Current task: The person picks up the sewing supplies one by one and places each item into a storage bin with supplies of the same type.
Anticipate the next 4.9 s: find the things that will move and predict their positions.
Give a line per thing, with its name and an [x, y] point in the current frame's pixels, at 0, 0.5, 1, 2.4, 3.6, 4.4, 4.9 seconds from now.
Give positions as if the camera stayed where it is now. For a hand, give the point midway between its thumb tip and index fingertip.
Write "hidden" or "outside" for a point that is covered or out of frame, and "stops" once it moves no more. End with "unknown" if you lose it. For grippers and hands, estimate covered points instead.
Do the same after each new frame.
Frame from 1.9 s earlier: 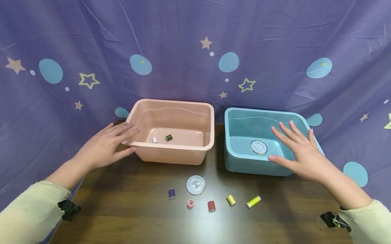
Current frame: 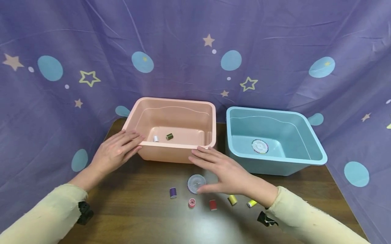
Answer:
purple thread spool: [173, 192] [173, 192] [173, 192] [173, 192] [172, 192] [171, 186] [172, 179]
right hand: [189, 175] [181, 182] [175, 186] [166, 189] [166, 193] [166, 187] [166, 180]

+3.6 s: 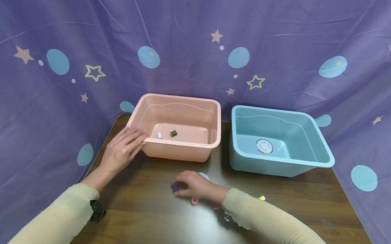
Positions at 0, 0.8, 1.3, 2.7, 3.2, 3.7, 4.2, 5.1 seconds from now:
purple thread spool: [175, 189] [175, 184] [176, 177] [183, 135] [178, 122] [175, 115] [171, 112] [173, 115]
right hand: [169, 190] [169, 185] [170, 177] [178, 135] [172, 123] [169, 116] [165, 113] [168, 117]

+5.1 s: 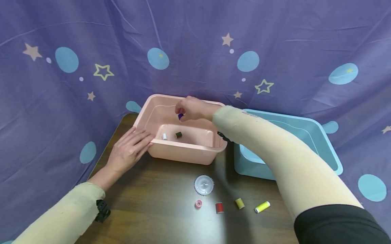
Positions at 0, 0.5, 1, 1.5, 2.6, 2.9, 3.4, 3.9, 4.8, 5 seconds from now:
purple thread spool: [181, 117] [181, 117] [182, 116] [186, 134] stops
right hand: [174, 118] [174, 118] [177, 117] [177, 113] [180, 121] [184, 133] [189, 152] [191, 169] [195, 184] [195, 189]

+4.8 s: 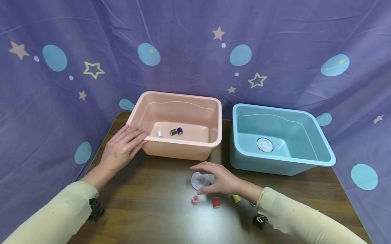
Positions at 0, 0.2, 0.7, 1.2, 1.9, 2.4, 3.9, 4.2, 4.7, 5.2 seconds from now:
pink thread spool: [195, 199] [195, 199] [195, 199] [195, 199] [196, 199] [194, 193] [189, 161] [191, 154] [191, 139] [191, 123]
right hand: [190, 181] [190, 185] [190, 193] [190, 199] [189, 200] [188, 194] [184, 161] [185, 154] [188, 139] [186, 122]

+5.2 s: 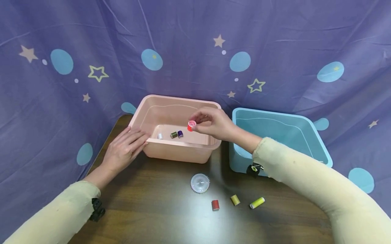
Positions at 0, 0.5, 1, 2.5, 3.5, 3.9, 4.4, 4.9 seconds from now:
pink thread spool: [192, 125] [187, 117] [180, 112] [175, 114] hidden hidden hidden hidden
right hand: [187, 124] [182, 116] [174, 112] [169, 116] [171, 121] [175, 119] [185, 129] [191, 140]

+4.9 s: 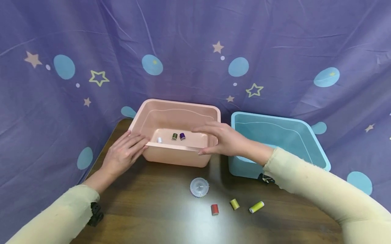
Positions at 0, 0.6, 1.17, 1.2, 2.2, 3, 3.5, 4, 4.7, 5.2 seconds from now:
right hand: [191, 143] [197, 158] [199, 171] [199, 172] [205, 192] [207, 202] [207, 207] [207, 211] [207, 210] [206, 204]

